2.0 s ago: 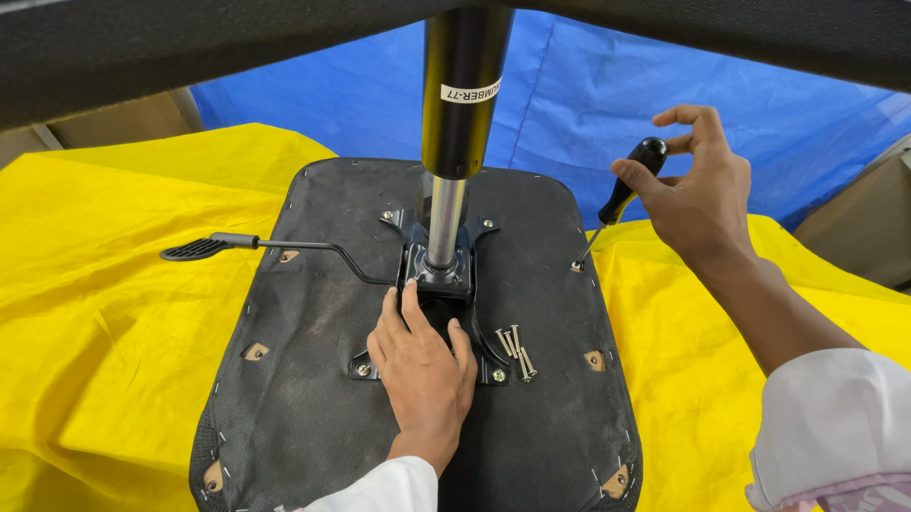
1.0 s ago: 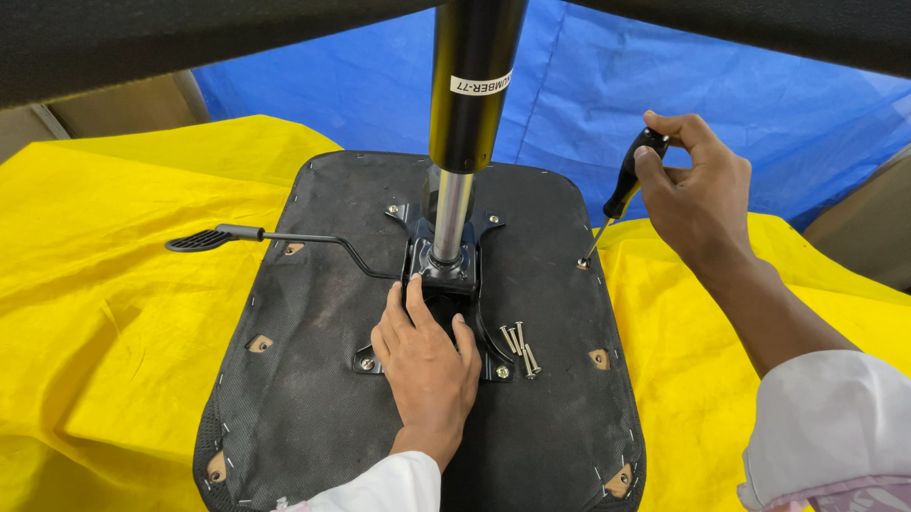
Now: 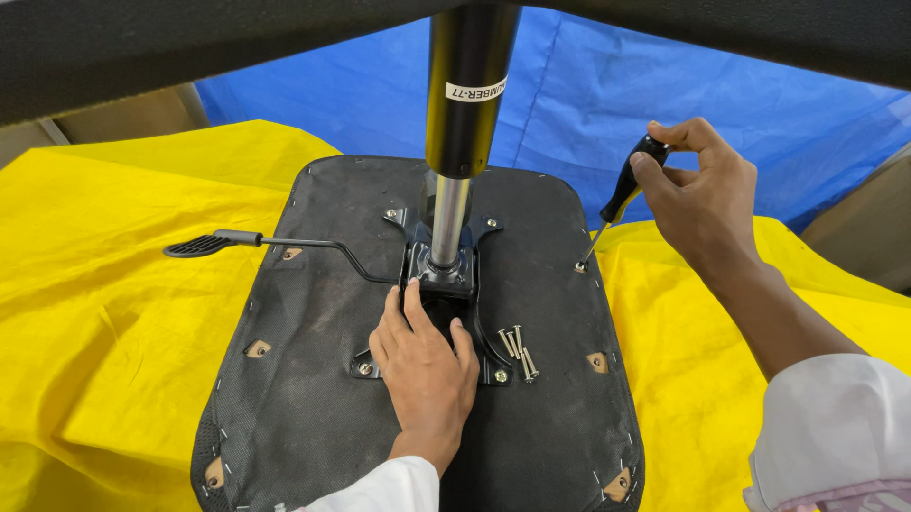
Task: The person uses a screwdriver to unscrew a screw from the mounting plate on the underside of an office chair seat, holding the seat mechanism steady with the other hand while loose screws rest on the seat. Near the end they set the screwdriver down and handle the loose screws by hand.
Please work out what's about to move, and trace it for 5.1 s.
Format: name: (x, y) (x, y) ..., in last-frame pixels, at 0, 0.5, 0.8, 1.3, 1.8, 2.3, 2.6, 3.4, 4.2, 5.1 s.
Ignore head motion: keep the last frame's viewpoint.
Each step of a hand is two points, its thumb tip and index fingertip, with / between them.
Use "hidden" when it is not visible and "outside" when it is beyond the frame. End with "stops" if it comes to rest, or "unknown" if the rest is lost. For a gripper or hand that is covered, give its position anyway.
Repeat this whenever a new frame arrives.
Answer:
right hand: (640, 157)/(651, 137) (645, 162)/(652, 129) (627, 157)/(641, 132) (645, 158)/(659, 135) (637, 158)/(646, 123) (647, 158)/(650, 123) (637, 156)/(641, 128) (640, 153)/(651, 124) (658, 161)/(659, 124) (660, 160)/(666, 133)

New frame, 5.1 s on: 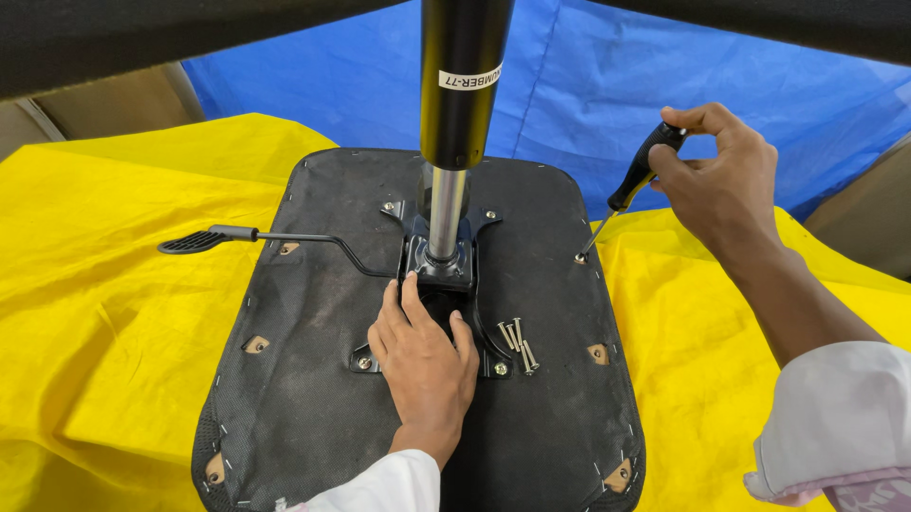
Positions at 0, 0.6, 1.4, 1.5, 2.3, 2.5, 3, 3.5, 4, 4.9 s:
right hand: (661, 151)/(666, 123) (641, 144)/(652, 118) (643, 143)/(657, 115) (648, 146)/(665, 122) (652, 148)/(649, 114) (638, 144)/(651, 113) (650, 142)/(660, 105) (639, 149)/(674, 121) (655, 149)/(667, 123) (644, 150)/(661, 121)

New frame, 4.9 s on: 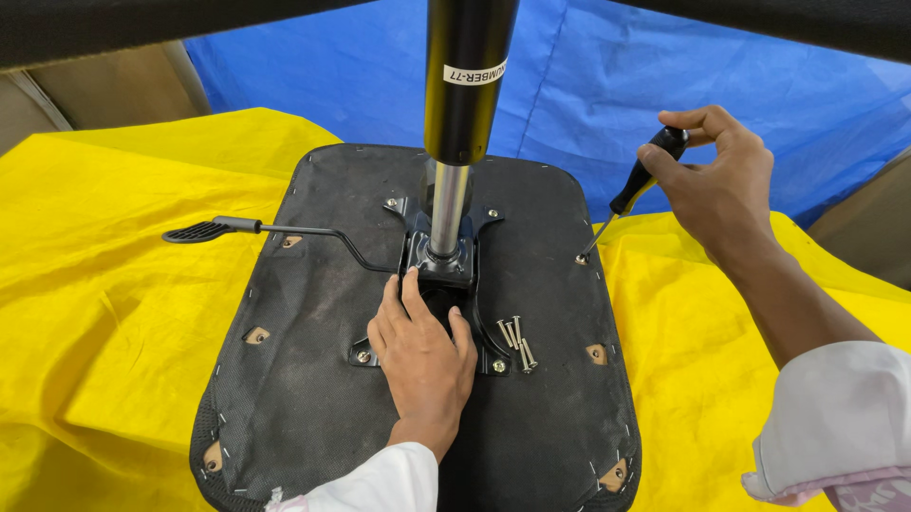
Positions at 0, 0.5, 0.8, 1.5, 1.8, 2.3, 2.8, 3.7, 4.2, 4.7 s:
right hand: (645, 150)/(662, 121) (652, 153)/(661, 117) (647, 153)/(656, 121) (645, 148)/(672, 125) (651, 156)/(659, 124) (638, 154)/(664, 134) (653, 159)/(664, 128) (635, 164)/(656, 129) (629, 159)/(657, 129) (632, 154)/(669, 133)

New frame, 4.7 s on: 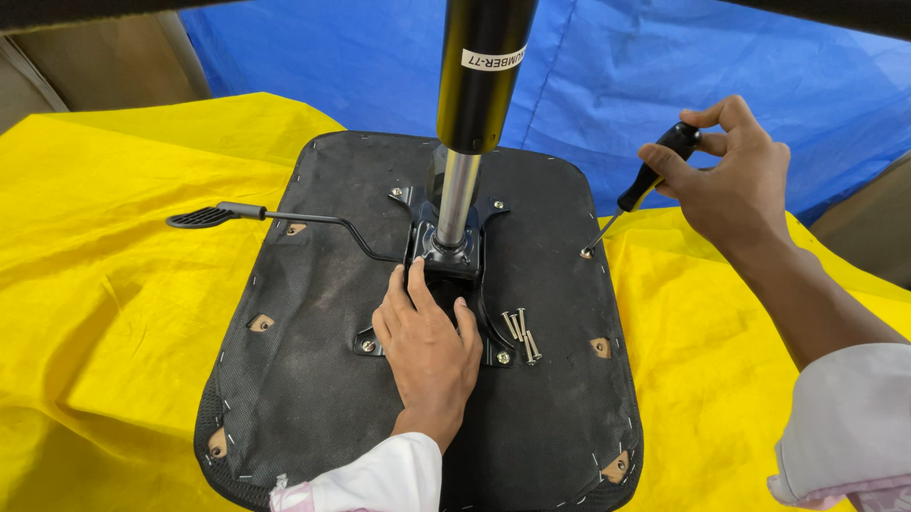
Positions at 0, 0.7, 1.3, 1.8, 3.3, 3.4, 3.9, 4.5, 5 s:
black-handled screwdriver: (641, 186) (624, 188) (625, 184) (630, 180) (616, 191) (617, 187) (588, 259) (571, 323) (584, 328)
left hand: (459, 301)/(413, 263) (459, 300)/(415, 262) (459, 301)/(415, 264) (460, 300)/(416, 261) (458, 298)/(414, 259) (457, 298)/(413, 261) (458, 301)/(414, 263) (458, 296)/(412, 258) (537, 345)/(542, 326)
right hand: (645, 148)/(683, 127) (643, 172)/(639, 131) (636, 167)/(638, 132) (641, 155)/(645, 121) (621, 174)/(614, 127) (619, 183)/(620, 126) (592, 272)/(626, 242) (571, 367)/(591, 335) (581, 352)/(593, 341)

